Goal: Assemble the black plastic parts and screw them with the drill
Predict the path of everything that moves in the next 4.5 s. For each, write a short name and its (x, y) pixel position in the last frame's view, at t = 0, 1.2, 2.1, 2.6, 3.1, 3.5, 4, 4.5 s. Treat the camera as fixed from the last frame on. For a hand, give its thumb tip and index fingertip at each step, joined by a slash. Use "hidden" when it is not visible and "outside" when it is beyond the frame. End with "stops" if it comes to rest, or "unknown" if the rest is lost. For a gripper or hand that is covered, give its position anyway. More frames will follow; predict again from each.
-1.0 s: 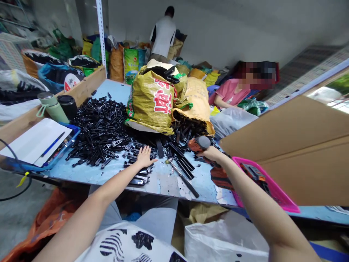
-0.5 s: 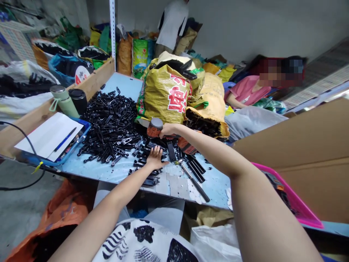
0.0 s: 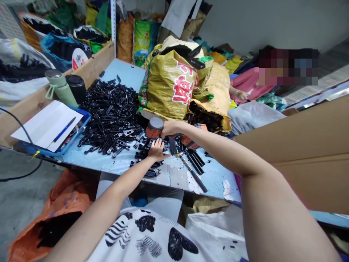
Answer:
orange and gray cordless drill: hidden (167, 154) (201, 148) (241, 174) (226, 168) stops
left hand: (171, 155)/(164, 143) (167, 173)/(158, 157) (156, 179)/(156, 163) (158, 180)/(159, 165) (141, 124)/(136, 113) (131, 123)/(124, 112) (131, 123)/(125, 114) (131, 120)/(125, 113)

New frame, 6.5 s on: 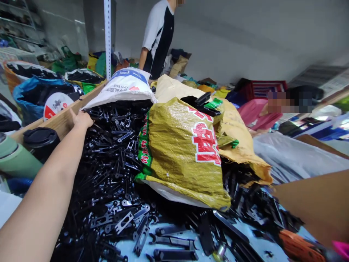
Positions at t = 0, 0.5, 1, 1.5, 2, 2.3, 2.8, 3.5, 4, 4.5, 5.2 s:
batch of assembled black plastic parts: (173, 246) (173, 246) (173, 246) (173, 246) (173, 246) (173, 246) (173, 246) (173, 246) (173, 246) (173, 246) outside

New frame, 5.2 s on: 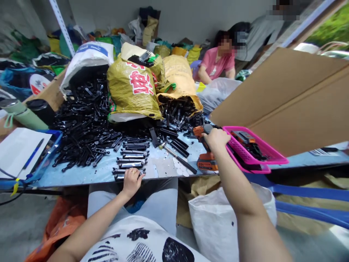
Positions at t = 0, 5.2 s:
right hand: (195, 132)/(199, 131) (113, 205)/(110, 205)

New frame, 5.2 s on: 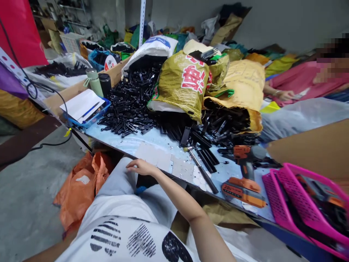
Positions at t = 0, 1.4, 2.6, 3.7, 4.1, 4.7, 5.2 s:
black plastic hinged piece: hidden (169, 132) (157, 145) (165, 143) (164, 138) (157, 140) (160, 152)
right hand: (129, 169)/(126, 169) (169, 136)/(168, 136) (158, 138)/(157, 134) (165, 139)/(164, 131) (161, 142)/(163, 131) (157, 143)/(159, 134) (217, 126)/(220, 128)

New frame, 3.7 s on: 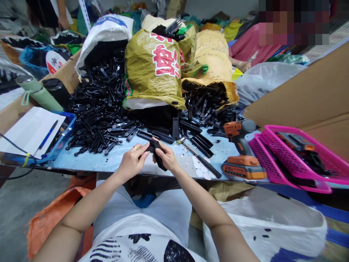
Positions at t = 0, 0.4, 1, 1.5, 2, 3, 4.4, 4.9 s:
black plastic hinged piece: (156, 154) (154, 149) (146, 151) (153, 160) (150, 161) (139, 161) (146, 162) (146, 162)
long black plastic arm: hidden hidden hidden hidden (205, 117) (163, 168) (172, 166) (172, 166)
left hand: (147, 152)/(151, 143) (148, 155)/(151, 144) (141, 153)/(141, 144) (148, 159)/(154, 156) (148, 162)/(152, 155) (162, 175)/(158, 159) (149, 124)/(147, 122) (141, 135)/(140, 133)
right hand: (155, 149)/(151, 137) (153, 155)/(150, 140) (148, 155)/(146, 142) (200, 110)/(203, 111) (203, 111)/(201, 113) (164, 172)/(168, 169) (182, 148)/(181, 144) (178, 147)/(176, 144)

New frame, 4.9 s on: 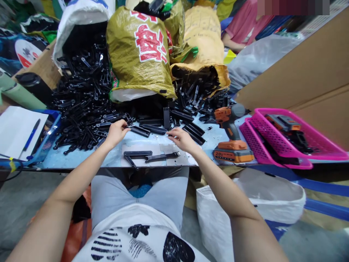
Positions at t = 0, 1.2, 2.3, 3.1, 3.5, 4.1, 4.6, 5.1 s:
black plastic hinged piece: (136, 154) (130, 157) (130, 158) (130, 157) (128, 159) (138, 157) (140, 165) (132, 175)
long black plastic arm: (162, 156) (149, 158) (165, 165) (165, 165) (165, 165) (153, 160) (153, 169) (148, 177)
left hand: (130, 129)/(129, 127) (128, 158)/(122, 153) (132, 163)/(129, 167) (133, 162)/(130, 166) (130, 164)/(126, 167) (149, 166)/(148, 156) (142, 166)/(140, 160) (133, 168)/(127, 172)
right hand: (168, 138)/(166, 135) (144, 156)/(140, 150) (135, 157)/(122, 149) (135, 157)/(123, 149) (135, 160)/(124, 153) (154, 165)/(148, 155) (155, 171)/(164, 163) (153, 185)/(162, 174)

